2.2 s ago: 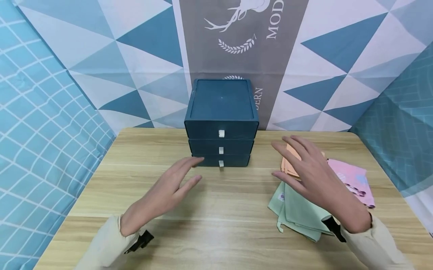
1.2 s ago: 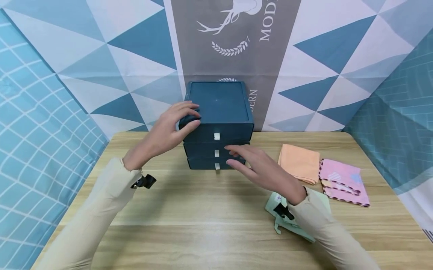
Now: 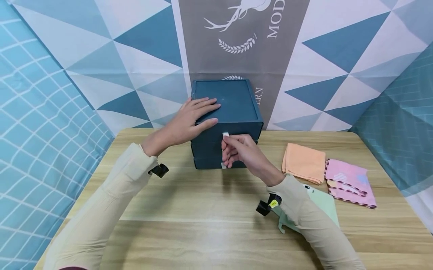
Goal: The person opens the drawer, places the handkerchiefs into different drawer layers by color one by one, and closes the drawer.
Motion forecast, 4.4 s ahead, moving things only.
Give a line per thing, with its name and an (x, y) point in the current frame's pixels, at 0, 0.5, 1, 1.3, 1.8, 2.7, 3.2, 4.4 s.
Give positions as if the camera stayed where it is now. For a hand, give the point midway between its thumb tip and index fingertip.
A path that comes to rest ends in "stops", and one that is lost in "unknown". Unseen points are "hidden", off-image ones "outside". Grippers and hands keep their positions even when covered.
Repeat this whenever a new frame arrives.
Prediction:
dark blue drawer with white tab: (225, 133) (226, 136) (226, 139) (227, 142) (227, 144) (228, 151) (228, 159) (230, 161)
right hand: (219, 144) (220, 151) (220, 156) (221, 160) (221, 165) (223, 179) (224, 194) (292, 189)

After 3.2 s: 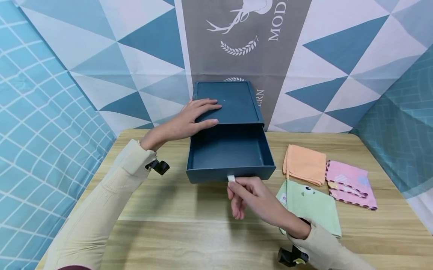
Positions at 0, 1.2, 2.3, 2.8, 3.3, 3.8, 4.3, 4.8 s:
right hand: (226, 194) (293, 189) (304, 187) (304, 194) (306, 198) (308, 197) (307, 193) (311, 187)

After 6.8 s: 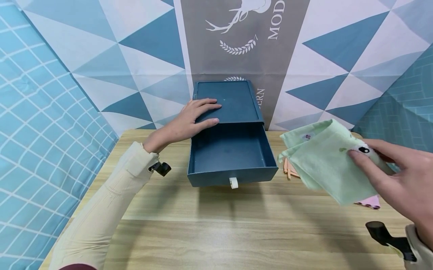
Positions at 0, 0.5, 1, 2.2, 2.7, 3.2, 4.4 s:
light green handkerchief: (331, 160) (329, 146) (305, 134) (248, 115) (231, 129) (234, 139) (235, 149)
right hand: (352, 148) (356, 136) (331, 122) (272, 106) (250, 122) (249, 138) (241, 140)

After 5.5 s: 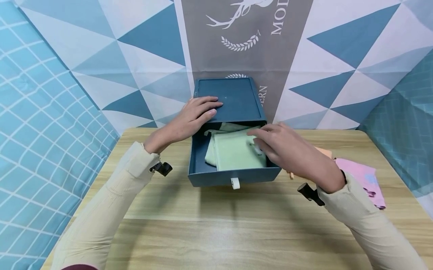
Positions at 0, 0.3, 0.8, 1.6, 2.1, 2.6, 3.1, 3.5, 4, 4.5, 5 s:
dark blue drawer with white tab: (234, 172) (234, 172) (234, 172) (234, 172) (235, 173) (234, 172) (233, 165) (232, 160) (231, 152) (230, 141) (229, 130)
right hand: (249, 139) (259, 139) (278, 169) (231, 204) (221, 196) (218, 190) (220, 185) (221, 180) (219, 171) (218, 157) (217, 143)

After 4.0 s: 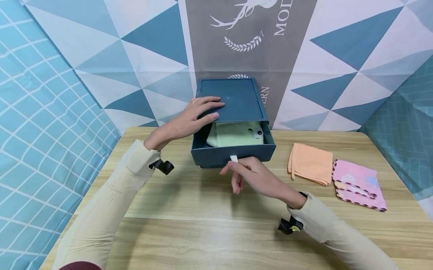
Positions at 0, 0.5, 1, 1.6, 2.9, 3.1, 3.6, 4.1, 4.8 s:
dark blue drawer with white tab: (233, 151) (232, 141) (231, 130) stops
dark blue drawer with white tab: hidden (222, 151) (222, 151) (222, 151) (229, 149) (229, 150) (230, 156) (231, 161) (231, 167)
right hand: (221, 170) (220, 157) (219, 142) (221, 152) (223, 162) (222, 164) (225, 174) (225, 184) (227, 198)

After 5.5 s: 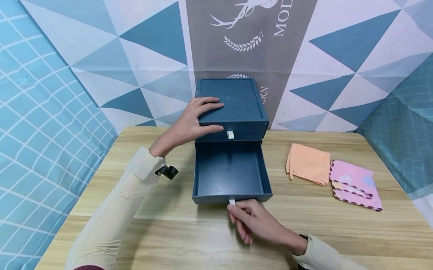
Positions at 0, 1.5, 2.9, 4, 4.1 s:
right hand: (227, 219) (298, 190) (313, 153) (312, 152) (310, 151)

